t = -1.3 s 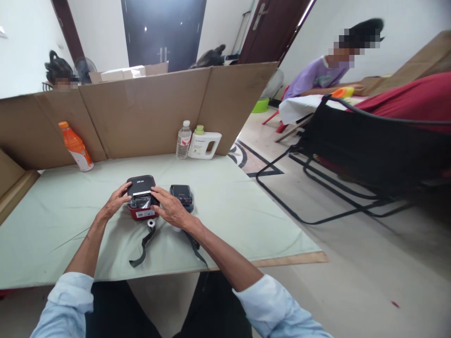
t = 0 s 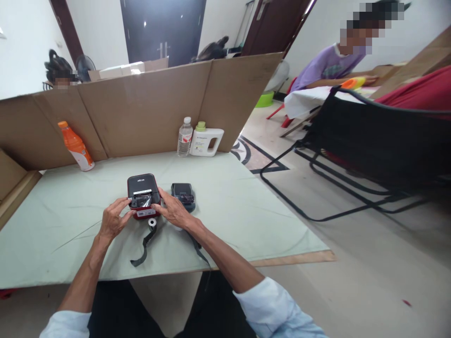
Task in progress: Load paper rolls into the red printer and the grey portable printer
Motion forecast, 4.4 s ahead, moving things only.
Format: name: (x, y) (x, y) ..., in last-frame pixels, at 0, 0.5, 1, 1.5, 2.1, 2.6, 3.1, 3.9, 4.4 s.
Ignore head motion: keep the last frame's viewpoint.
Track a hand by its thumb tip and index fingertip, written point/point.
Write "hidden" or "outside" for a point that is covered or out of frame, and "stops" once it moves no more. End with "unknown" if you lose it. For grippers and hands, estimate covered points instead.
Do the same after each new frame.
black roll with white end and black tail: hidden hidden (140, 190) (137, 174) (103, 213) (104, 221) (178, 219) (211, 217) (188, 215)
left hand: (135, 210)/(134, 201) (132, 200)/(136, 189) (137, 191)/(140, 192) (142, 188)/(143, 183) (99, 210)/(104, 203) (97, 217)/(104, 212) (174, 217)/(191, 213) (194, 217)/(202, 207) (169, 224)/(175, 217)
right hand: (153, 205)/(151, 187) (154, 205)/(150, 186) (142, 188)/(139, 191) (136, 168)/(140, 175) (116, 235)/(110, 234) (116, 249)/(114, 249) (193, 251)/(196, 221) (217, 219)/(209, 220) (190, 219)/(183, 217)

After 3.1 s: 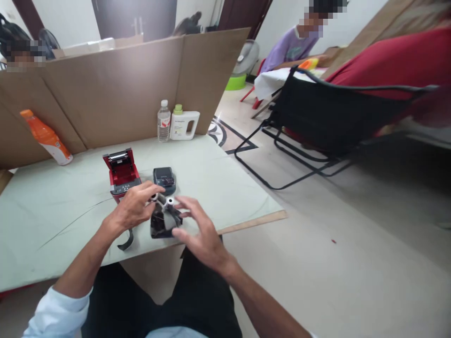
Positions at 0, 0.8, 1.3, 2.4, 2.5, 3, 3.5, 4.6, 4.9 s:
black roll with white end and black tail: (157, 203) (187, 197) (168, 199) (159, 205) (159, 205) (159, 205) (159, 205) hidden hidden
paper roll with black tail: hidden hidden hidden (120, 215) (121, 215) (122, 218) (121, 217) (122, 180) (123, 180)
white paper roll with black tail: hidden hidden (155, 206) (145, 213) stops
left hand: (153, 202)/(168, 195) (173, 200)/(179, 190) (151, 209)/(157, 203) (111, 223)/(123, 210) (112, 224)/(121, 210) (115, 222)/(122, 210) (116, 220)/(119, 211) (114, 182)/(121, 176) (115, 182)/(121, 177)
right hand: (170, 229)/(171, 202) (192, 198)/(186, 200) (169, 202)/(164, 201) (164, 204)/(161, 195) (162, 203)/(158, 196) (136, 249)/(128, 230) (135, 241)/(128, 237) (122, 194)/(120, 191) (125, 193)/(122, 191)

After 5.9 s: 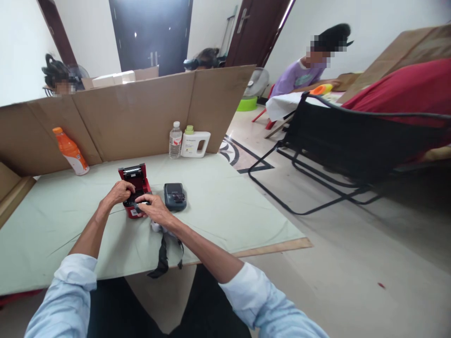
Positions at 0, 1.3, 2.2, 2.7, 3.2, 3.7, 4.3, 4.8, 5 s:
red and black printer: (136, 193) (135, 193) (136, 196) (137, 196) (137, 196) (137, 196) (133, 198) (94, 204) (94, 206)
left hand: (128, 194)/(136, 194) (126, 182)/(123, 167) (127, 211)/(127, 192) (128, 211)/(129, 193) (129, 212)/(128, 191) (130, 211)/(128, 192) (129, 213)/(124, 190) (93, 219)/(84, 201) (88, 220)/(79, 201)
right hand: (138, 207)/(134, 203) (144, 203)/(142, 202) (144, 211)/(137, 202) (148, 209)/(144, 193) (149, 209)/(145, 189) (148, 211)/(145, 188) (144, 210)/(139, 194) unknown

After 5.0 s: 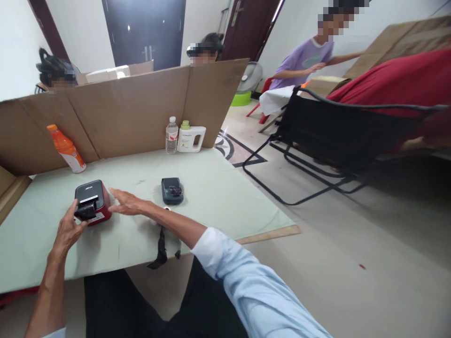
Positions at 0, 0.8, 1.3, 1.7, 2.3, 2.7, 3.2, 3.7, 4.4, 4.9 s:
grey portable printer: (172, 191) (172, 191) (172, 191) (173, 190) (141, 197) stops
black roll with white end and black tail: (168, 212) (168, 212) (168, 212) (168, 212) (168, 212) (168, 212) (168, 212) (164, 218) (161, 221) (161, 223)
white paper roll with black tail: (163, 220) (163, 220) (163, 220) (163, 220) (163, 220) (163, 220) (163, 220) (162, 226) (155, 227) (155, 227)
left hand: (87, 217)/(77, 199) (126, 244)/(124, 227) (127, 234)/(128, 221) (161, 202)/(167, 190) (136, 210)/(132, 195) (136, 213)/(134, 198) (155, 225)/(158, 220) (157, 232)/(158, 219) (145, 234)/(148, 217) (132, 207)/(129, 195)
right hand: (107, 211)/(103, 195) (193, 222)/(192, 210) (199, 220)/(196, 209) (182, 190)/(178, 194) (151, 195)/(146, 197) (155, 189)/(153, 195) (156, 193)/(154, 197) (159, 197)/(156, 199) (159, 199)/(156, 205) (150, 193)/(148, 191)

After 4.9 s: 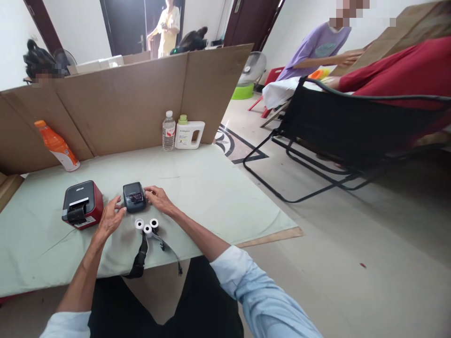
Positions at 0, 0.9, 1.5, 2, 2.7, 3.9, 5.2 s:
left hand: (125, 208)/(123, 196) (130, 197)/(130, 184) (132, 195)/(131, 185) (131, 198)/(131, 186) (128, 196)/(130, 188) (125, 193)/(123, 195) (126, 196)/(125, 196)
right hand: (144, 193)/(142, 192) (143, 198)/(141, 191) (140, 194)/(141, 191) (140, 196)/(136, 195) (142, 197)/(138, 196) (138, 203)/(137, 186) (136, 208)/(137, 189)

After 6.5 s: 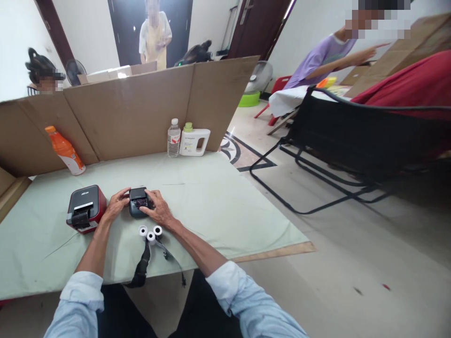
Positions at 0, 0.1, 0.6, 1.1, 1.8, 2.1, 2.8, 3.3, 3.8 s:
small black roll: hidden hidden hidden (137, 196) (139, 190) (136, 189) (173, 206) (171, 213) (173, 212)
left hand: (131, 200)/(131, 189) (131, 196)/(131, 187) (131, 182)/(132, 187) (128, 196)/(129, 189) (135, 187)/(134, 192) (135, 193)/(135, 191) (137, 226)/(145, 217) (134, 235)/(147, 229) (150, 239)/(156, 233)
right hand: (141, 208)/(142, 190) (142, 206)/(141, 191) (143, 209)/(141, 192) (141, 198)/(139, 194) (143, 197)/(139, 194) (138, 188)/(138, 192) (180, 207)/(173, 206) (181, 221)/(172, 217) (162, 239)/(155, 224)

